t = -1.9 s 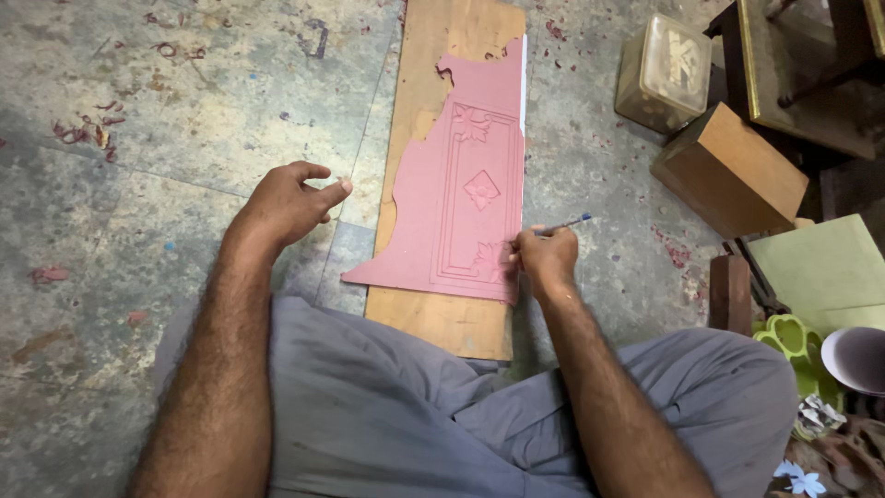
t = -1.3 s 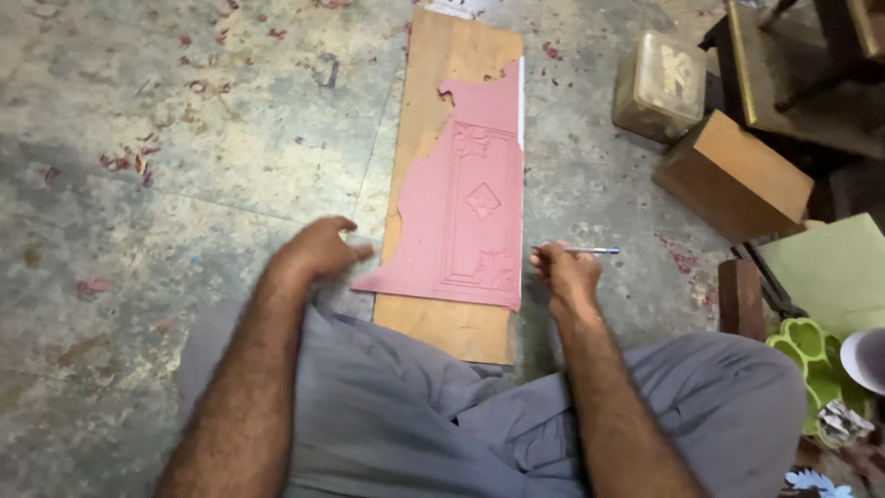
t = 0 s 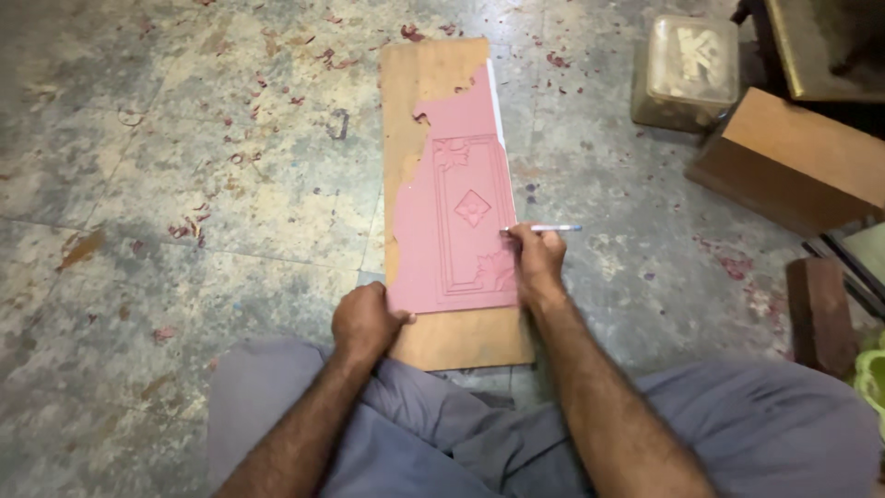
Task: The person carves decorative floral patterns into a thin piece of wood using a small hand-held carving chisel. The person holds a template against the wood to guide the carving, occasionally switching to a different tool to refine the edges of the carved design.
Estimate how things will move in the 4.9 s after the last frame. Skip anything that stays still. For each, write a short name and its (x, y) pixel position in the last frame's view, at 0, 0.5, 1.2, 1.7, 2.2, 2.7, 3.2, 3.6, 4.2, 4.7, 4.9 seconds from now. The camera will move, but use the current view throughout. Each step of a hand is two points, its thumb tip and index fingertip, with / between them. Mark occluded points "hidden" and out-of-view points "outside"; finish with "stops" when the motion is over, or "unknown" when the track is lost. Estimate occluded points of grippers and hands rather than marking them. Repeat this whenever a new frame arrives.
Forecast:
pink carved panel on wooden backing board: (452, 202) (359, 243) (377, 260) stops
blue-capped ballpoint pen: (543, 228) (445, 161) (565, 215) (551, 205) (548, 199) (547, 198) (548, 201) (549, 212) (553, 222) (549, 206) (549, 199)
left hand: (415, 317)/(384, 305) (483, 349)/(466, 358) (550, 366)/(541, 342) (499, 324)/(486, 299) (499, 319)/(486, 292) (497, 319)/(485, 291) (497, 321)/(485, 291) (498, 324)/(486, 294) (498, 329)/(486, 300) stops
right hand: (515, 227)/(517, 226) (432, 187)/(434, 190) (534, 223)/(537, 221) (521, 218)/(527, 215) (519, 216)/(527, 212) (519, 216)/(525, 211) (523, 218)/(523, 219) (523, 228)/(523, 229) (523, 236)/(526, 236) (523, 222)/(525, 224) (523, 217)/(524, 219)

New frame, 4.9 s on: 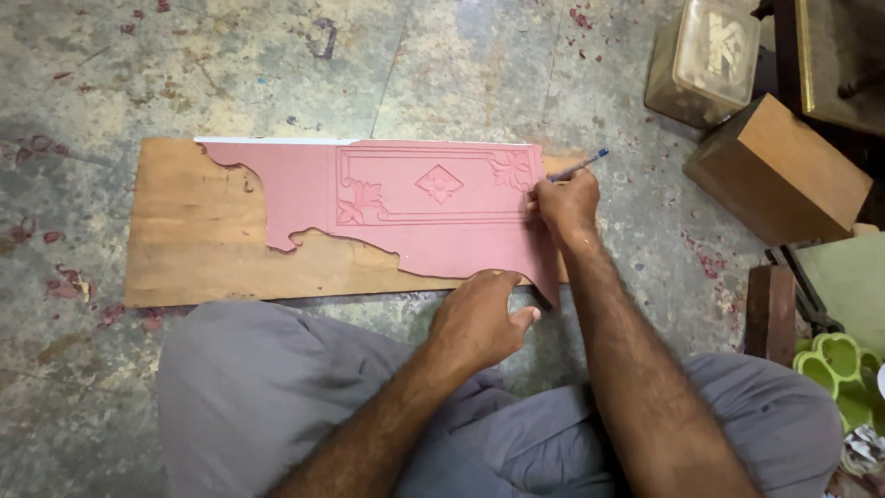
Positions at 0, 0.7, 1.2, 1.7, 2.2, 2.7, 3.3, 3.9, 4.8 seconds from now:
pink carved panel on wooden backing board: (379, 216) (409, 213) (411, 219) (417, 222) (445, 198) (464, 172) (466, 168) (494, 171) (465, 154)
blue-capped ballpoint pen: (573, 169) (558, 286) (521, 305) (525, 304) (562, 244) (567, 190) (563, 155) (586, 163) (566, 45)
left hand: (533, 314)/(517, 278) (274, 164)/(237, 151) (285, 193)/(232, 146) (295, 211)/(244, 173) (330, 236)/(274, 211) (369, 259)/(312, 257) (405, 297)/(360, 302) (455, 167)/(422, 159) (337, 78)/(335, 85)
right hand: (540, 185)/(542, 187) (534, 296)/(528, 299) (500, 310)/(496, 311) (501, 318)/(494, 326) (541, 241)/(537, 244) (550, 188)/(542, 190) (541, 157)/(538, 154) (552, 157)/(546, 161) (534, 48)/(530, 53)

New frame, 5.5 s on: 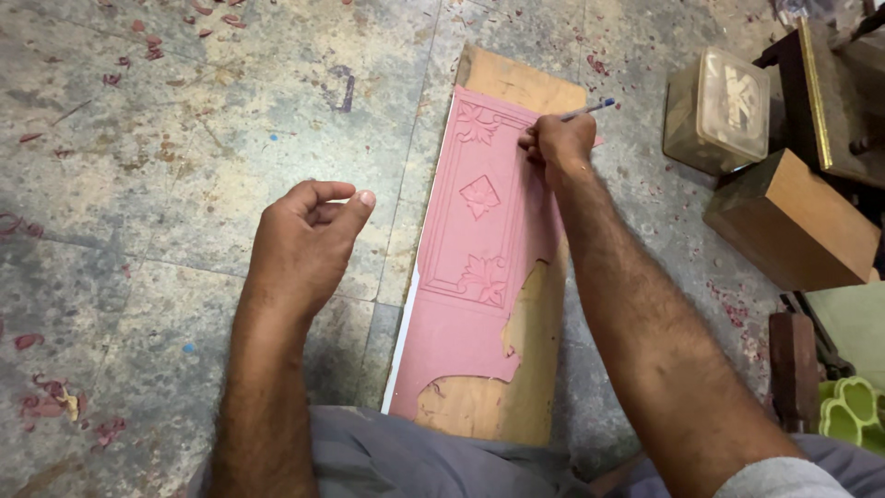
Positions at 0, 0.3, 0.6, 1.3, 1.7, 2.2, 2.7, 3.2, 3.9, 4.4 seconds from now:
blue-capped ballpoint pen: (574, 115) (574, 112) (573, 112) (576, 112) (575, 116) (576, 122) (573, 131) (566, 141) (574, 123) (569, 131)
right hand: (542, 125)/(532, 130) (544, 122)/(533, 127) (544, 122)/(536, 125) (541, 124)/(538, 127) (542, 126)/(539, 129) (540, 132)/(538, 136) (538, 144)/(535, 149) (533, 149)/(530, 154) (540, 134)/(537, 140) (534, 140)/(531, 147)

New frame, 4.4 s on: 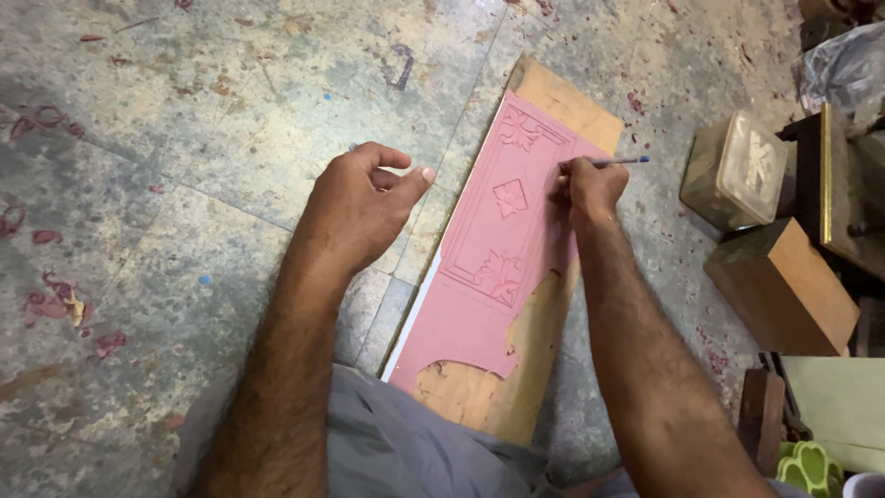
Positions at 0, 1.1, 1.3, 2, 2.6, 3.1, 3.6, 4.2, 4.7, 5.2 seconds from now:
blue-capped ballpoint pen: (606, 162) (605, 154) (605, 155) (598, 170) (595, 181) (594, 195) (582, 210) (575, 230) (569, 247) (561, 254)
right hand: (571, 162)/(567, 168) (573, 158)/(568, 162) (575, 159)/(572, 161) (566, 172)/(562, 174) (564, 182)/(561, 186) (560, 195)/(557, 199) (547, 210)/(552, 208) (538, 232)/(548, 227) (533, 248)/(543, 244) (524, 256)/(536, 252)

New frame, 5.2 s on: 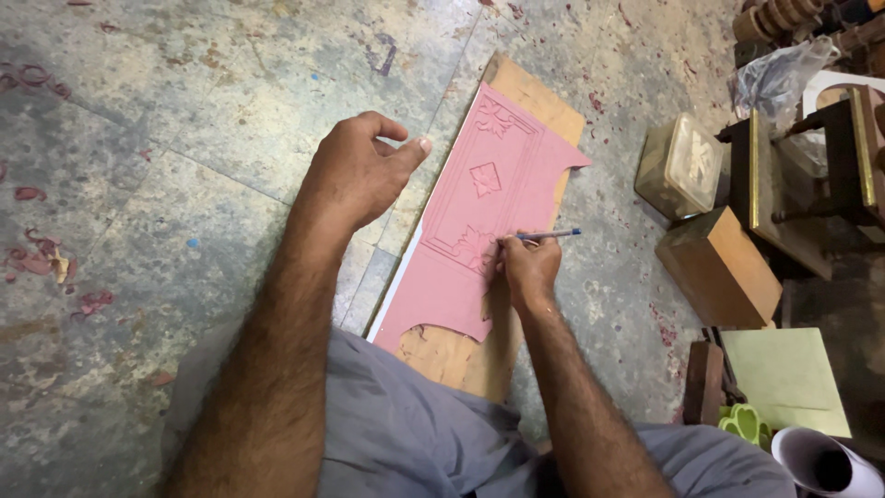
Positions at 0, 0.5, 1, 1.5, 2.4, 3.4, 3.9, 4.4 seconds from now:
pink carved panel on wooden backing board: (480, 223) (480, 223) (480, 223) (485, 232) (434, 200) (423, 238) (422, 237) (438, 245)
blue-capped ballpoint pen: (541, 235) (578, 323) (559, 348) (516, 332) (526, 212) (544, 337) (518, 350) (530, 346)
left hand: (424, 146)/(397, 136) (429, 169)/(403, 164) (426, 257)/(406, 244) (416, 327)/(385, 284) (523, 362)/(473, 313) (396, 218)/(390, 209) (241, 173)/(206, 162) (264, 172)/(217, 156)
right hand: (507, 237)/(519, 234) (544, 315)/(541, 312) (530, 344)/(531, 342) (518, 329)/(524, 320) (513, 207)/(521, 202) (524, 330)/(535, 316) (497, 354)/(525, 326) (522, 346)/(533, 331)

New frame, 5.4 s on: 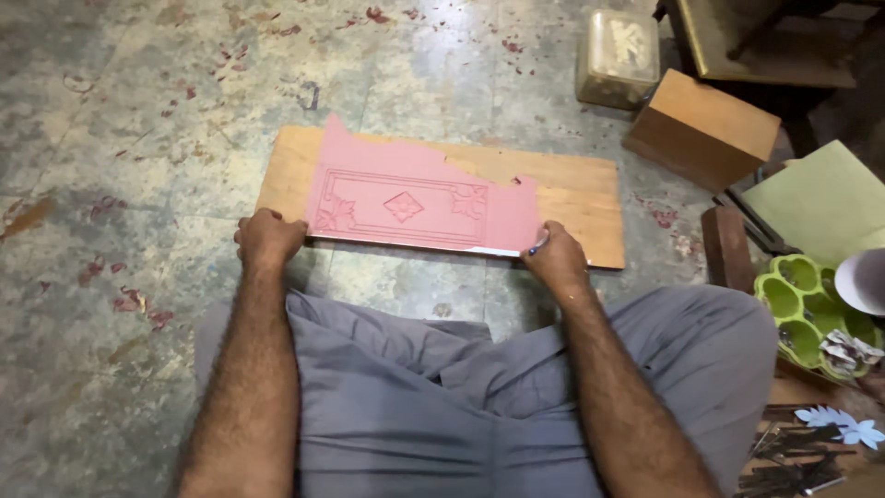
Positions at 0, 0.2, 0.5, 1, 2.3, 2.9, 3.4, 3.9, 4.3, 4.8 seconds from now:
blue-capped ballpoint pen: (536, 246) (535, 243) (535, 242) (537, 234) (696, 181) (678, 174) (866, 284) hidden hidden hidden
left hand: (305, 227)/(278, 217) (316, 230)/(292, 219) (357, 239)/(337, 227) (401, 266)/(384, 251) (466, 302)/(452, 304) (448, 233)/(451, 246) (463, 234)/(461, 235) (470, 261)/(465, 256) (467, 263)/(463, 261) (479, 271)/(477, 269)
right hand: (529, 251)/(549, 225) (522, 250)/(545, 224) (521, 247)/(544, 222) (518, 242)/(542, 219) (675, 172)/(646, 186) (637, 170)/(630, 170) (818, 290)/(808, 313) (762, 392)/(776, 409) (726, 389)/(740, 398) (760, 413)/(768, 421)

